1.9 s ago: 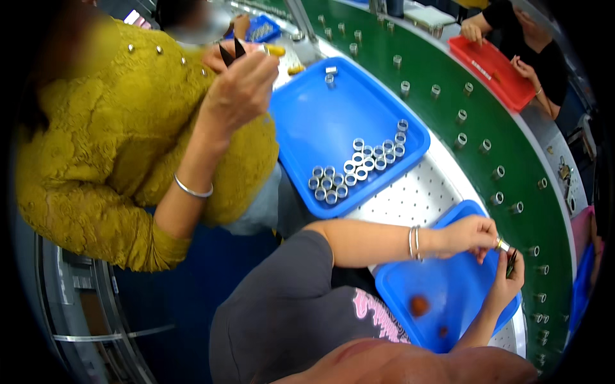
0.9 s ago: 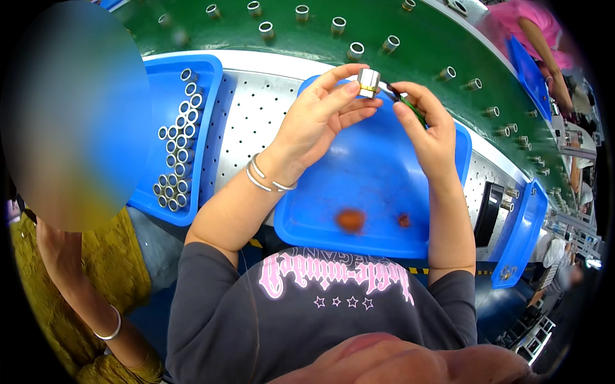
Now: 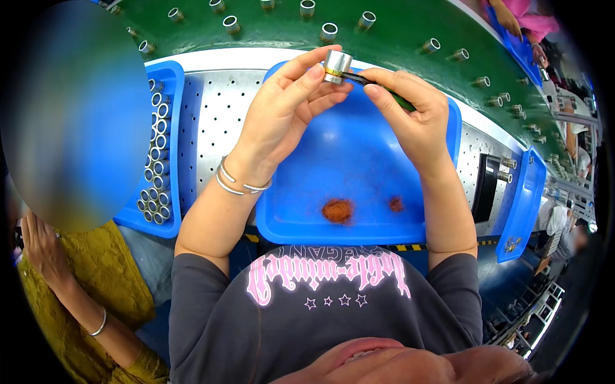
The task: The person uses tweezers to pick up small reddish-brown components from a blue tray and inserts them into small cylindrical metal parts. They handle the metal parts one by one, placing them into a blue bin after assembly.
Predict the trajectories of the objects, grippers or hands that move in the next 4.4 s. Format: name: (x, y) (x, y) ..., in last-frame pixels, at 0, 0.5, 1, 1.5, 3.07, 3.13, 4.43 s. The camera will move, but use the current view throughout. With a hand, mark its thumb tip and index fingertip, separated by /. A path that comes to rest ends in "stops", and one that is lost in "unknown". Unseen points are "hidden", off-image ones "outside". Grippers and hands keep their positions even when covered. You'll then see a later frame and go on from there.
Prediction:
green-handled snips: (381, 87) (404, 90) (435, 56) (401, 34) (403, 79) (400, 78) (420, 70)
metal cylinder with yellow band: (336, 66) (337, 69) (398, 53) hidden (448, 60) stops
metal cylinder with yellow band: (329, 33) (329, 33) (329, 33) (329, 33) (336, 63) (333, 63) (353, 90)
left hand: (316, 66)/(333, 49) (322, 69)/(337, 52) (356, 102)/(365, 83) (356, 103)/(360, 101) (330, 76)/(333, 48) (327, 72)/(330, 46) (355, 107)/(356, 68)
right hand: (369, 91)/(367, 76) (373, 86)/(373, 71) (412, 56)/(411, 53) (378, 27)/(379, 22) (365, 85)/(365, 85) (370, 85)/(369, 84) (399, 66)/(401, 61)

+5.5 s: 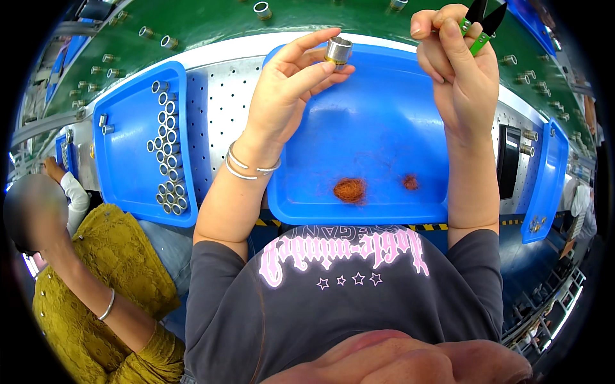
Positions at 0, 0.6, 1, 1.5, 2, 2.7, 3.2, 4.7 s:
green-handled snips: (479, 28) (490, 37) (378, 47) (371, 52) (377, 57) (368, 60) (384, 53) (372, 57)
metal cylinder with yellow band: (337, 52) (349, 65) (326, 39) (325, 39) (327, 42) (336, 46) (338, 55) (320, 40)
left hand: (331, 63)/(334, 31) (345, 78)/(349, 46) (321, 49)/(319, 26) (322, 52)/(318, 23) (324, 54)/(322, 25) (329, 58)/(333, 28) (321, 56)/(335, 36) (323, 53)/(317, 21)
right hand: (449, 22)/(441, 25) (461, 30)/(443, 21) (364, 54)/(367, 35) (361, 58)/(361, 46) (363, 58)/(362, 48) (352, 67)/(356, 56) (362, 57)/(367, 49) (357, 68)/(357, 45)

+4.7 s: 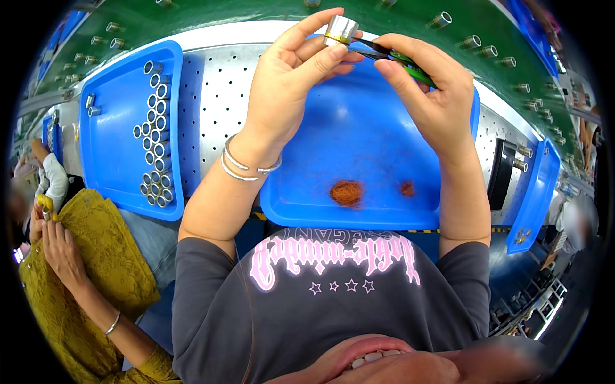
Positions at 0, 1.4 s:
green-handled snips: (396, 59) (449, 28)
metal cylinder with yellow band: (340, 33) (409, 22)
left hand: (343, 46)/(338, 13) (370, 86)/(363, 36)
right hand: (378, 68)/(381, 44) (428, 25)/(417, 23)

